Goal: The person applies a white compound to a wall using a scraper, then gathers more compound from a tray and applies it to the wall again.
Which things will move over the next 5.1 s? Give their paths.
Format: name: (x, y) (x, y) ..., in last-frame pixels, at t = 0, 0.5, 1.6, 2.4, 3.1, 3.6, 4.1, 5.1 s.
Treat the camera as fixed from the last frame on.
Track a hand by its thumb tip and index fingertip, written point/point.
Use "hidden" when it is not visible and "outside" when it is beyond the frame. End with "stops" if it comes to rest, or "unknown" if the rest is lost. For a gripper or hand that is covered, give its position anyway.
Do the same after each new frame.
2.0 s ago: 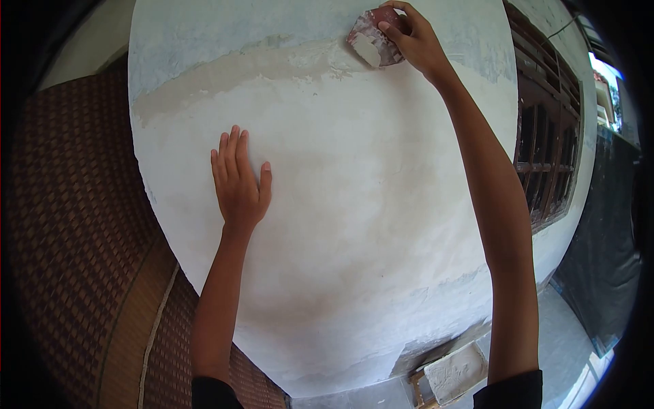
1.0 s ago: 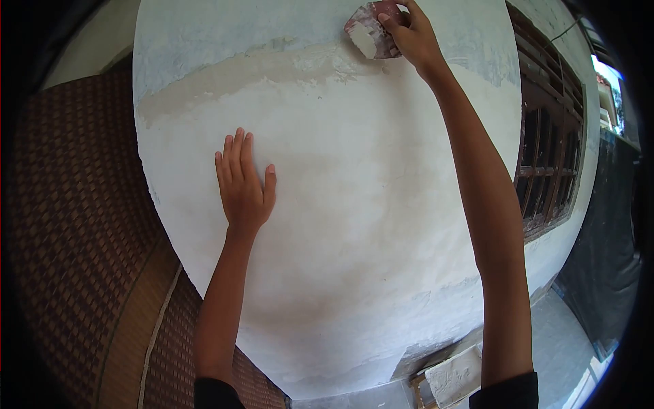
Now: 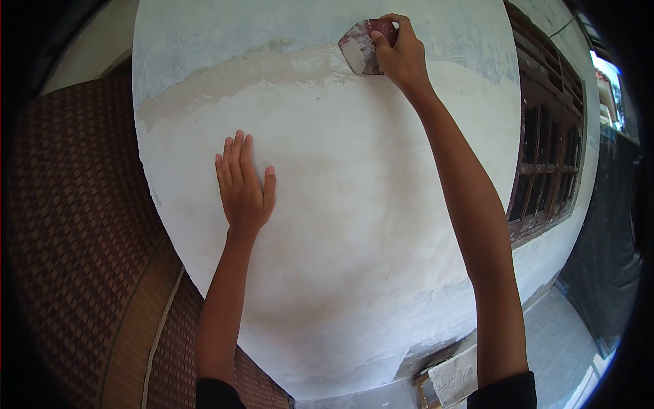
red plastic scraper: (366, 48) (378, 28) (355, 33) (378, 42) (368, 54) (389, 49) (370, 45) (379, 52)
right hand: (379, 31)/(391, 18) (377, 17)/(379, 8) (346, 17)/(337, 7) (385, 27)/(390, 16) (379, 40)/(389, 29) (396, 39)/(411, 32) (382, 35)/(397, 29) (393, 41)/(408, 35)

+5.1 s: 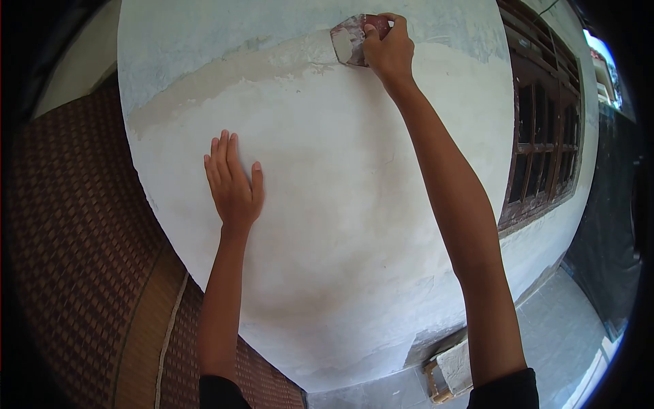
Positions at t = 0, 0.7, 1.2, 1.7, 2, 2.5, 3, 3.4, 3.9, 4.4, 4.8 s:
red plastic scraper: (358, 40) (344, 37) (360, 44) (392, 42) (375, 44) (390, 42) (369, 42) (358, 44) (396, 52) (490, 271) (508, 332)
right hand: (370, 27)/(385, 19) (358, 25)/(373, 16) (374, 30)/(388, 23) (393, 27)/(406, 21) (383, 29)/(397, 21) (390, 28)/(405, 23) (378, 34)/(394, 24) (375, 35)/(391, 25) (399, 40)/(414, 33) (500, 263)/(499, 260) (516, 327)/(515, 326)

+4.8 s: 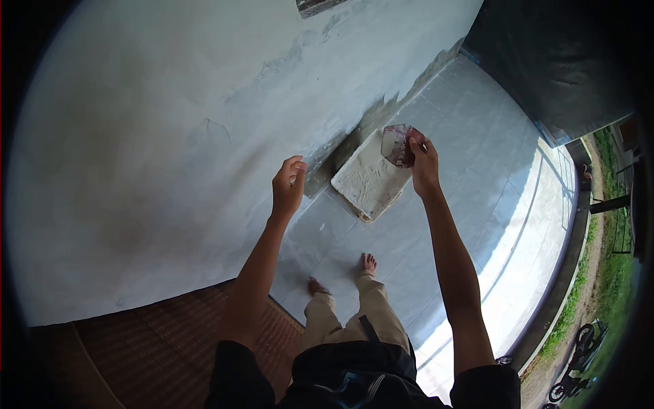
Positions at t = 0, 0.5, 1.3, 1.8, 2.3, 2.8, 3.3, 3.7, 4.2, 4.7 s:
red plastic scraper: (400, 145) (398, 165) (382, 166) (381, 175) (384, 184) (385, 187) (386, 189) (388, 190) (392, 188) (392, 176)
left hand: (302, 167)/(302, 157) (344, 195)/(342, 190) (353, 202)/(343, 197) stops
right hand: (411, 137)/(410, 134) (402, 161)/(404, 158) (386, 164)/(382, 163) (384, 172)/(380, 172) (385, 180)/(381, 181) (386, 182)/(381, 185) (384, 189)/(379, 189) (384, 190)/(380, 190) (387, 185)/(385, 187) (389, 170)/(388, 173)

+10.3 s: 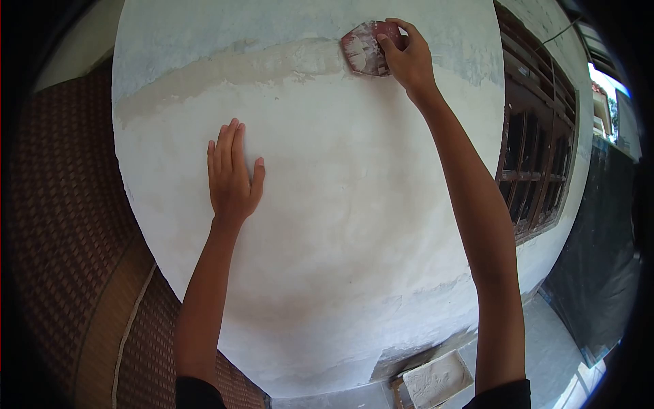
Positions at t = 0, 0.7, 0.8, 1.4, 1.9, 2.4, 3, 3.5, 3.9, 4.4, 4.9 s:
red plastic scraper: (370, 48) (375, 47) (361, 55) (385, 54) (361, 54) (389, 47) (402, 56) (379, 53) (379, 58) (401, 56) (368, 58)
right hand: (384, 37)/(392, 25) (385, 37)/(399, 28) (376, 43)/(389, 32) (391, 46)/(405, 37) (379, 43)/(391, 34) (395, 36)/(405, 27) (408, 43)/(418, 37) (398, 46)/(408, 35) (397, 48)/(409, 38) (409, 45)/(421, 38) (388, 48)/(398, 40)

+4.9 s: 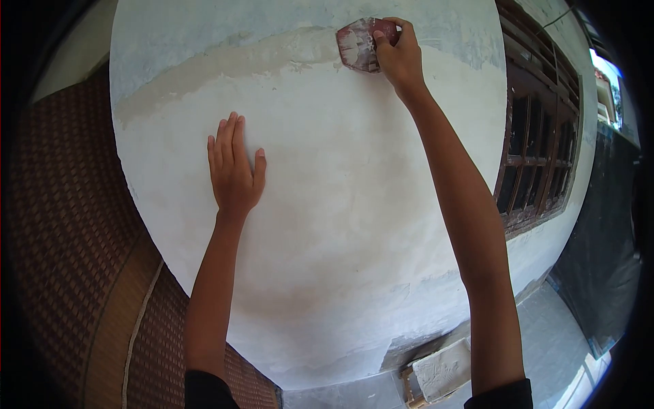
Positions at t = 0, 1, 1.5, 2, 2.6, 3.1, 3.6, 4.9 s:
red plastic scraper: (365, 44) (374, 36) (388, 43) (387, 34) (405, 44) (391, 47) (390, 41) (381, 44)
right hand: (384, 33)/(395, 25) (387, 26)/(396, 18) (399, 31)/(409, 23) (392, 27)/(403, 19) (409, 34)/(416, 26) (405, 35)/(413, 28) (405, 33)/(413, 26) (388, 34)/(399, 26)

